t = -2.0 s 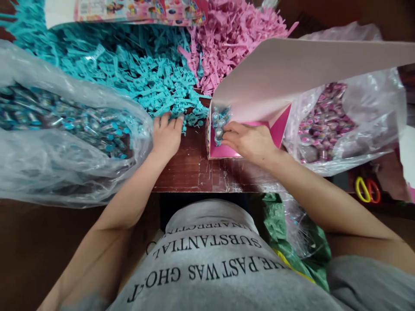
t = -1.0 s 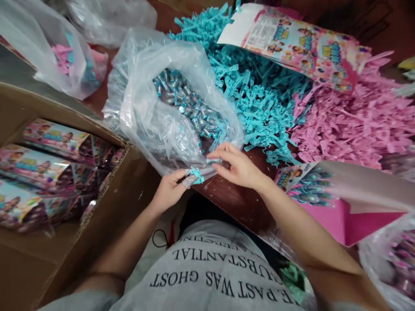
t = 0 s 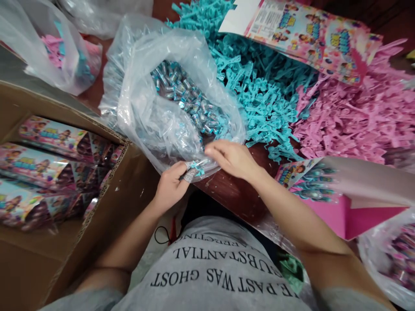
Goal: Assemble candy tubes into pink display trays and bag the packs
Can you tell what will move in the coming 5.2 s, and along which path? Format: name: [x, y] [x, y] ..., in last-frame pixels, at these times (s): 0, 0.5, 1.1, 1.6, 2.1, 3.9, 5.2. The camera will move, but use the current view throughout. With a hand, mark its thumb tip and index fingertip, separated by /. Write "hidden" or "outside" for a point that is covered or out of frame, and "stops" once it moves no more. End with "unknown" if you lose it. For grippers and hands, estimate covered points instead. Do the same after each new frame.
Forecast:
pink display tray with white lid: [327, 194] [327, 194] [327, 194] [327, 194] [346, 188] [352, 190] [345, 194]
bunch of turquoise plastic handles: [196, 169] [210, 168] [241, 188] [278, 222] [314, 208] [308, 193] hidden
clear candy tube with blue cap: [204, 165] [216, 158] [255, 180] [292, 222] [335, 211] hidden hidden
clear candy tube with blue cap: hidden [227, 168] [263, 197] [290, 240] [336, 218] hidden hidden
left hand: [193, 171]/[197, 173] [220, 175]/[214, 172] [252, 199]/[242, 195] [289, 239]/[283, 221] [332, 169]/[323, 152] [317, 175]/[324, 164] unknown
right hand: [204, 148]/[207, 151] [233, 168]/[230, 160] [274, 204]/[265, 203] [307, 255]/[314, 213] [336, 220]/[329, 211] [364, 187]/[335, 163] [249, 145]/[246, 129]

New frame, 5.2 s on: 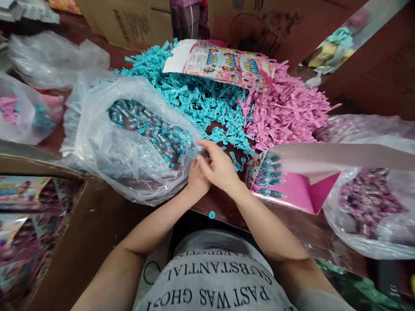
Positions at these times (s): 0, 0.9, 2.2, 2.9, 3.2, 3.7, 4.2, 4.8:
bunch of turquoise plastic handles: hidden [209, 194] [158, 183] [201, 189] [223, 199] [290, 207] [284, 167] hidden
clear candy tube with blue cap: hidden [223, 191] [153, 179] [209, 179] [235, 192] [313, 204] [294, 161] [289, 162]
clear candy tube with blue cap: hidden hidden hidden [217, 193] [241, 205] [315, 218] hidden hidden
right hand: [199, 154]/[195, 142] [220, 196]/[217, 186] [173, 166]/[167, 159] [220, 196]/[212, 186] [247, 208]/[239, 206] [316, 232]/[302, 201] [297, 167]/[293, 163] [292, 165]/[290, 162]

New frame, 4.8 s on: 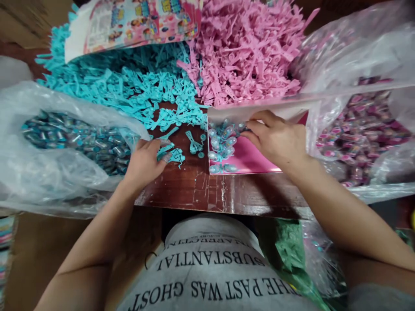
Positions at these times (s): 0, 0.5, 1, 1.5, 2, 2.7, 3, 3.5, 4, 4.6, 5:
pink display tray with white lid: [254, 138] [253, 136] [268, 139] [268, 139] [255, 131] [252, 131] [252, 131] [252, 131] [252, 131] [255, 130] [254, 140]
bunch of turquoise plastic handles: hidden hidden [259, 129] [288, 145] [238, 133] hidden hidden hidden hidden hidden hidden
clear candy tube with blue cap: [240, 128] [241, 132] [304, 113] [339, 134] [250, 122] [239, 120] [235, 125] [243, 125] [240, 120] [247, 124] [241, 127]
clear candy tube with blue cap: hidden hidden [301, 125] [323, 158] [275, 136] [247, 123] hidden hidden hidden hidden [248, 130]
left hand: [170, 152]/[168, 144] [230, 116]/[217, 101] [211, 119]/[195, 105] [262, 153]/[252, 164] [225, 132]/[233, 128] [164, 150]/[163, 151] [168, 162]/[167, 147] [161, 162]/[158, 144] [199, 142]/[205, 131] [224, 125]/[229, 131] [178, 138]/[185, 131]
right hand: [242, 131]/[244, 126] [241, 136]/[239, 127] [285, 123]/[289, 120] [346, 163]/[309, 124] [245, 132]/[247, 127] [240, 128]/[241, 121] [239, 129]/[238, 125] [251, 124]/[241, 117] [252, 122]/[242, 119] [249, 119]/[244, 116] [267, 129]/[269, 110]

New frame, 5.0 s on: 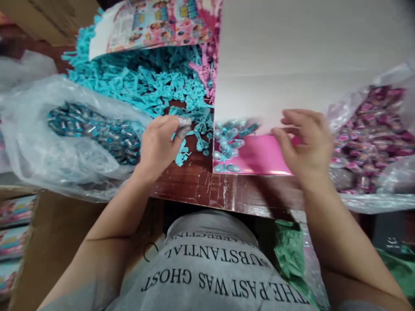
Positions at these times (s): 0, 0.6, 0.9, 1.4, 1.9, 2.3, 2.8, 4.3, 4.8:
bunch of turquoise plastic handles: hidden hidden hidden [143, 179] [142, 181] [134, 185] [113, 186] [179, 190] [262, 138]
clear candy tube with blue cap: hidden hidden [128, 142] [140, 173] [143, 178] [137, 180] [118, 178] [191, 180] [300, 130]
clear candy tube with blue cap: hidden hidden hidden hidden hidden hidden hidden [200, 190] [304, 142]
left hand: [186, 133]/[192, 128] [162, 171]/[168, 167] [154, 179]/[155, 173] [137, 185]/[144, 183] [132, 189]/[141, 184] [126, 191]/[134, 190] [108, 191]/[114, 190] [181, 192]/[179, 191] [239, 155]/[240, 141]
right hand: [270, 130]/[273, 112] [123, 148]/[125, 143] [129, 148]/[125, 141] [139, 178]/[134, 174] [136, 183]/[138, 178] [130, 185]/[135, 182] [113, 165]/[127, 168] [192, 199]/[198, 189] [270, 146]/[268, 136]

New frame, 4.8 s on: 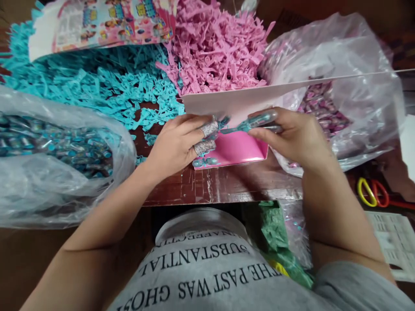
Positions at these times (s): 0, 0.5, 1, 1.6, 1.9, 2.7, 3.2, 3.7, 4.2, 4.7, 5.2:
pink display tray with white lid: [230, 130] [230, 132] [228, 138] [228, 127] [230, 135] stops
clear candy tube with blue cap: [262, 117] [225, 123] [219, 126] [219, 119] hidden hidden hidden hidden hidden hidden hidden
clear candy tube with blue cap: [267, 128] [234, 125] [226, 129] [222, 126] hidden hidden hidden hidden hidden hidden hidden
bunch of turquoise plastic handles: hidden hidden hidden hidden [166, 162] [140, 170] [115, 178] [110, 187] [106, 190] [88, 196] [87, 195]
clear candy tube with blue cap: hidden hidden hidden hidden hidden [105, 172] [91, 170] [110, 182] [109, 183] [95, 185] [86, 180]
left hand: [215, 147]/[216, 135] [208, 146]/[216, 138] [199, 144]/[210, 140] [188, 146]/[194, 138] [157, 167]/[163, 155] [157, 173]/[163, 169] [110, 187]/[118, 179] [98, 194]/[110, 183] [95, 198]/[106, 187] [78, 204]/[90, 197] [93, 198]/[99, 192]
right hand: [240, 135]/[239, 127] [226, 133]/[225, 129] [222, 133]/[221, 131] [221, 134]/[220, 122] [163, 172]/[157, 164] [108, 174]/[106, 170] [91, 179]/[91, 157] [100, 188]/[120, 183] [100, 193]/[104, 188] [81, 180]/[94, 175] [103, 186]/[93, 181]

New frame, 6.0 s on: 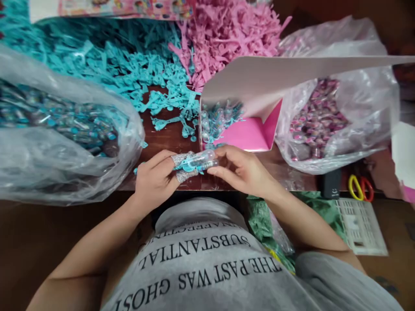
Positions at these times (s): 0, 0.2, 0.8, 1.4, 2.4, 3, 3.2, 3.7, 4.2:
bunch of turquoise plastic handles: [187, 165] [212, 154] [235, 133] hidden hidden hidden hidden hidden hidden
clear candy tube with blue cap: [206, 156] [232, 148] [246, 127] [236, 111] hidden hidden hidden hidden hidden
clear candy tube with blue cap: [209, 164] [233, 156] [249, 130] [237, 118] hidden hidden hidden hidden hidden
turquoise plastic tower-shaped handles: [137, 171] [137, 171] [155, 170] [152, 162] [97, 180] [97, 176] [91, 173] [63, 179] [120, 172]
clear candy tube with blue cap: hidden hidden hidden hidden [104, 140] [103, 169] [98, 163] [57, 179] [131, 158]
clear candy tube with blue cap: hidden hidden hidden hidden hidden hidden hidden [97, 143] [139, 170]
left hand: [188, 168]/[189, 163] [216, 158]/[213, 155] [162, 160]/[147, 160] [153, 171]/[150, 163] [100, 180]/[111, 178] [92, 183]/[105, 176] [87, 184]/[99, 178] [75, 178]/[82, 179] [132, 178]/[135, 175]
right hand: [209, 173]/[208, 161] [233, 161]/[226, 153] [238, 133]/[240, 132] [233, 125]/[233, 123] [104, 149]/[97, 139] [91, 171]/[115, 175] [75, 170]/[101, 169] [101, 146]/[97, 139] [135, 175]/[137, 173]

